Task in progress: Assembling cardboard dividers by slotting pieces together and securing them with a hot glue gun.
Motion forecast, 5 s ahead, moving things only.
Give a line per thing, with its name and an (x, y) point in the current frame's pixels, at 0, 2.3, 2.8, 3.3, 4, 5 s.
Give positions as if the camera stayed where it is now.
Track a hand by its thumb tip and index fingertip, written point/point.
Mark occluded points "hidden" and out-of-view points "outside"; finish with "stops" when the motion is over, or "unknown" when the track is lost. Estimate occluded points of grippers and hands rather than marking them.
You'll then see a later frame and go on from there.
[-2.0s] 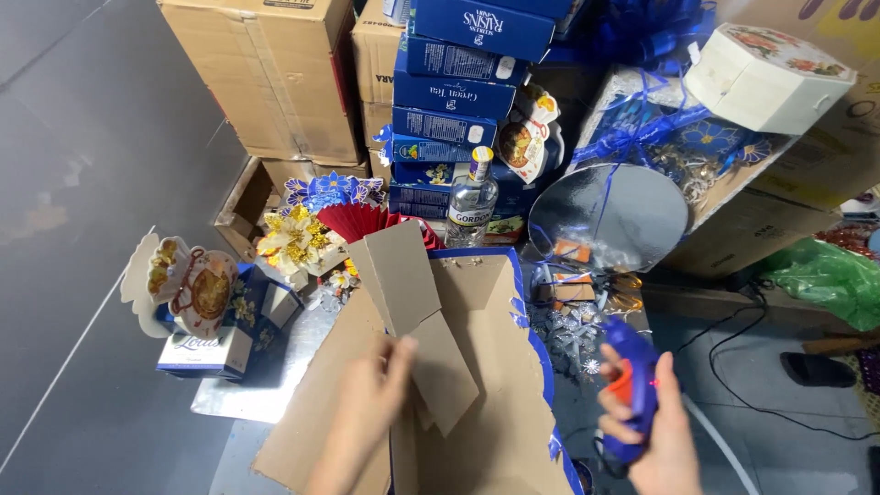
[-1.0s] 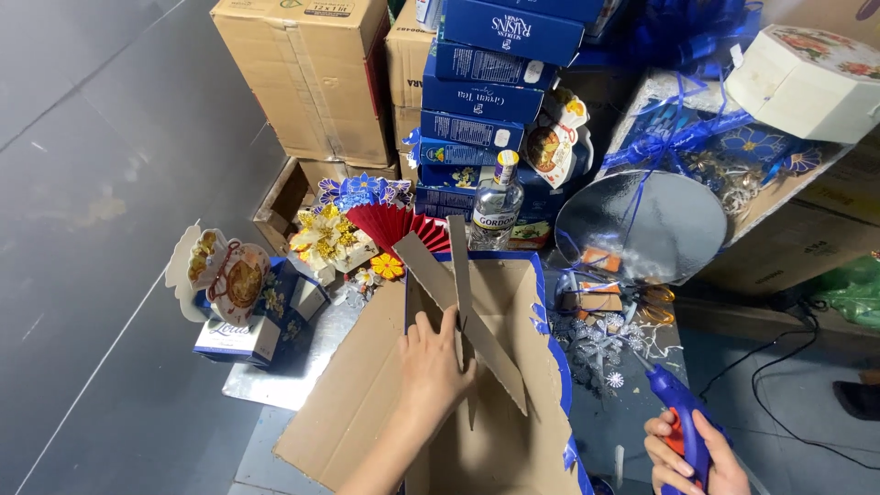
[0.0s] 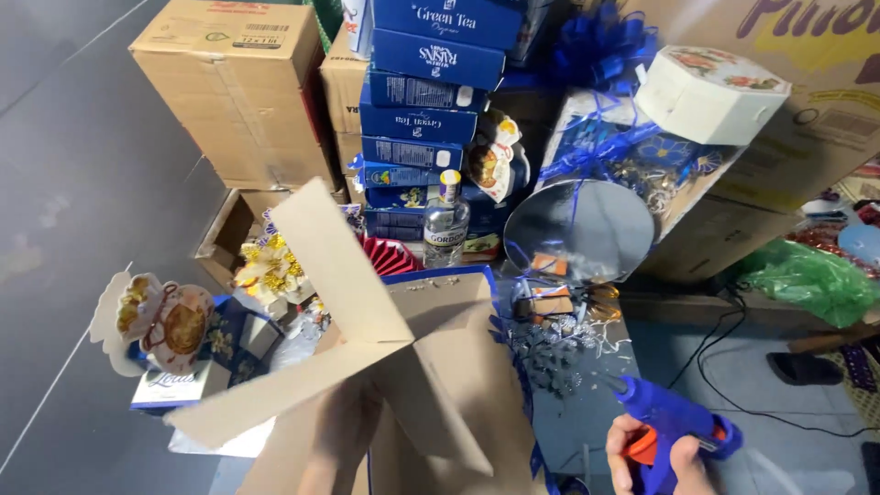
cross-shaped cardboard divider: (385, 351) (410, 385) stops
blue hot glue gun: (674, 424) hidden hidden (585, 442) (602, 444) (564, 452)
left hand: (360, 350)/(364, 345) (386, 385)/(390, 368) (382, 384)/(387, 367) (387, 384)/(382, 380) (392, 384)/(390, 379) (392, 378)/(394, 373)

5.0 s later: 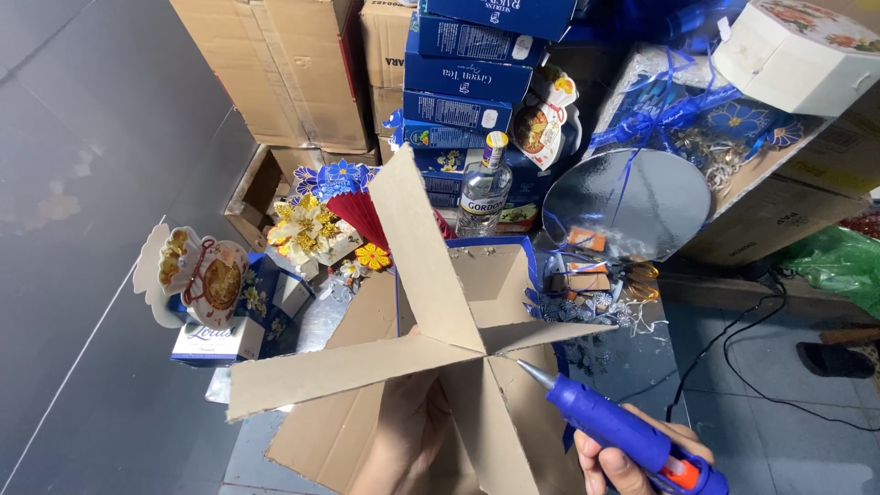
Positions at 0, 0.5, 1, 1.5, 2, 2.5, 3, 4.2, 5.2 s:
blue hot glue gun: (630, 436) (639, 425) (635, 427) (665, 426) (638, 428) (664, 435) (649, 427) (629, 424) (637, 424)
right hand: (602, 439)/(585, 448) (694, 447)/(632, 445) (686, 434)/(660, 433) (649, 433)/(618, 451) (644, 446)/(622, 444) (638, 441)/(618, 458) (628, 432)/(620, 436) (598, 431)/(619, 443) (603, 424)/(603, 462)

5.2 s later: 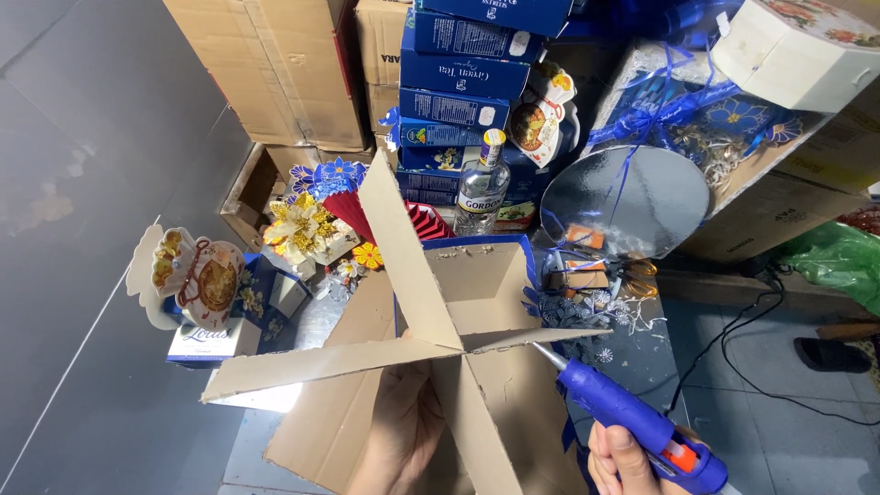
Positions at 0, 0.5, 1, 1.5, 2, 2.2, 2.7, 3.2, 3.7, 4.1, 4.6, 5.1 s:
cross-shaped cardboard divider: (443, 348) (438, 349) (437, 351) (434, 351) (433, 349) (433, 348) (429, 349) (427, 347) stops
blue hot glue gun: (638, 424) (648, 425) (649, 428) (658, 429) (656, 424) (658, 425) (665, 419) (674, 418) (669, 418) (690, 416) (675, 416) (689, 415)
left hand: (426, 352)/(432, 330) (423, 352)/(430, 328) (423, 355)/(428, 329) (420, 354)/(424, 325) (417, 353)/(421, 321) (418, 354)/(421, 320) (417, 353)/(422, 326) (415, 353)/(420, 325) (417, 354)/(420, 334) (409, 353)/(418, 324) stops
right hand: (604, 424)/(603, 461) (618, 425)/(609, 464) (615, 427)/(611, 467) (628, 425)/(620, 473) (628, 421)/(617, 454) (627, 418)/(618, 457) (638, 416)/(624, 449) (648, 415)/(633, 447) (640, 411)/(633, 449) (664, 411)/(644, 441) (652, 413)/(638, 444) (664, 411)/(645, 441)

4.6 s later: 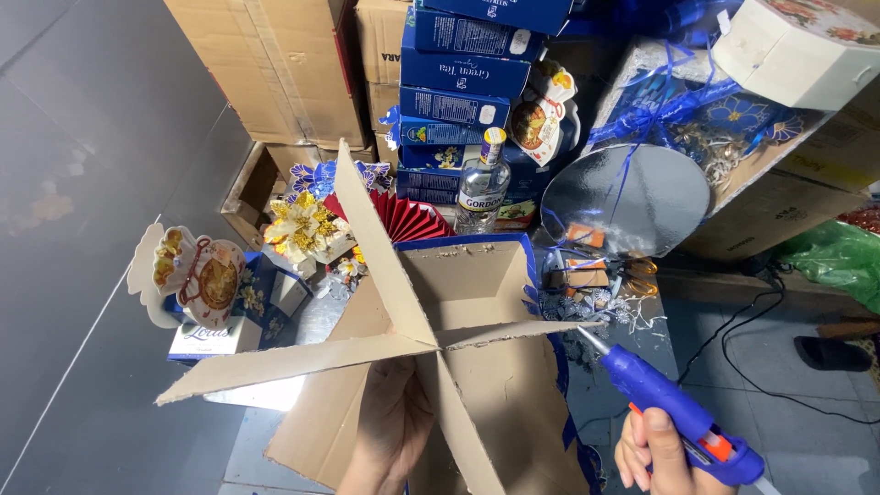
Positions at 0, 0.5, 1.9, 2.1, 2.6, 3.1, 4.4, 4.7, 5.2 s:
blue hot glue gun: (675, 414) (690, 412) (688, 407) (688, 407) (703, 409) (692, 410) (686, 412) (700, 415) (678, 415)
right hand: (652, 410)/(639, 442) (665, 408)/(645, 439) (661, 399)/(646, 436) (659, 398)/(647, 436) (675, 402)/(658, 436) (661, 402)/(651, 442) (657, 403)/(651, 451) (673, 409)/(657, 445) (648, 405)/(651, 457)

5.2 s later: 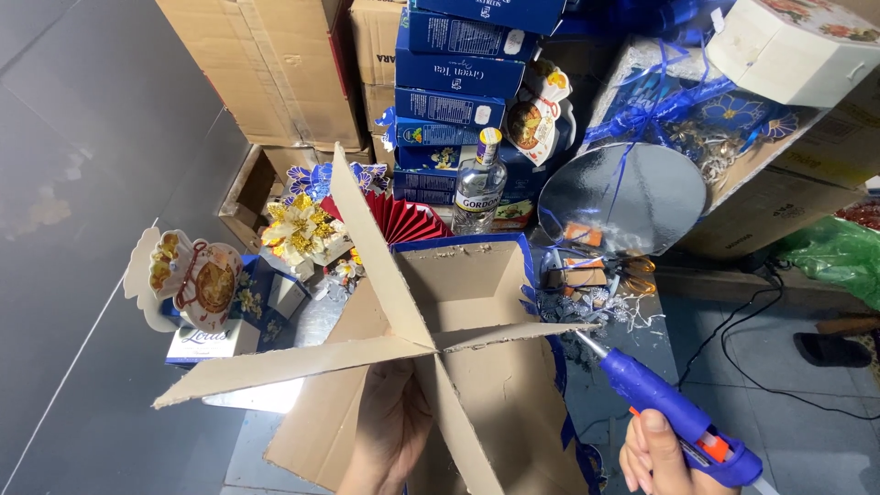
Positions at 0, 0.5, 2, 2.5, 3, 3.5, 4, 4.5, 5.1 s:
cross-shaped cardboard divider: (421, 346) (424, 345) (460, 344) (474, 348) (495, 372) (497, 373) (492, 376) stops
blue hot glue gun: (675, 414) (688, 415) (756, 412) (659, 401) (674, 420) (662, 411) (674, 400) (659, 402) (663, 414)
left hand: (408, 352)/(413, 324) (411, 352)/(414, 320) (437, 339)/(454, 348) (450, 351)/(468, 357) (459, 367)/(478, 372) (459, 367)/(477, 371) (459, 369)/(481, 374) (457, 371)/(481, 372) (460, 374)/(486, 378)
right hand: (645, 404)/(648, 456) (659, 408)/(645, 439) (723, 426)/(674, 402) (654, 436)/(617, 405) (670, 459)/(649, 454) (658, 440)/(642, 446) (667, 435)/(655, 428) (647, 426)/(643, 438) (653, 442)/(639, 446)

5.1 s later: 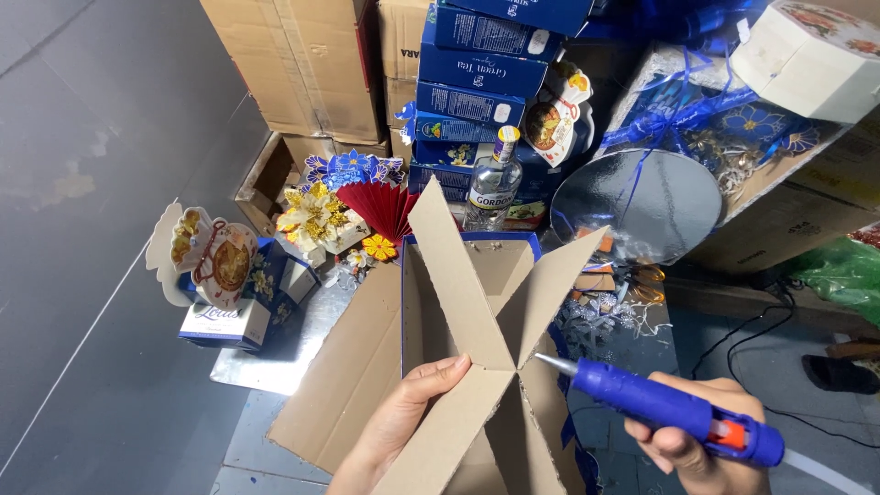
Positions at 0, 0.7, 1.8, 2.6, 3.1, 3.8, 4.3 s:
cross-shaped cardboard divider: (498, 368) (501, 372) (498, 376) (499, 379) (498, 379) (500, 383) (502, 387)
blue hot glue gun: (670, 408) (679, 400) (683, 388) (702, 380) (704, 377) (711, 372) (735, 367)
right hand: (659, 432)/(642, 441) (661, 419)/(658, 437) (663, 408)/(663, 430) (678, 397)/(679, 422) (681, 394)/(683, 420) (688, 385)/(684, 411) (710, 378)/(707, 410)

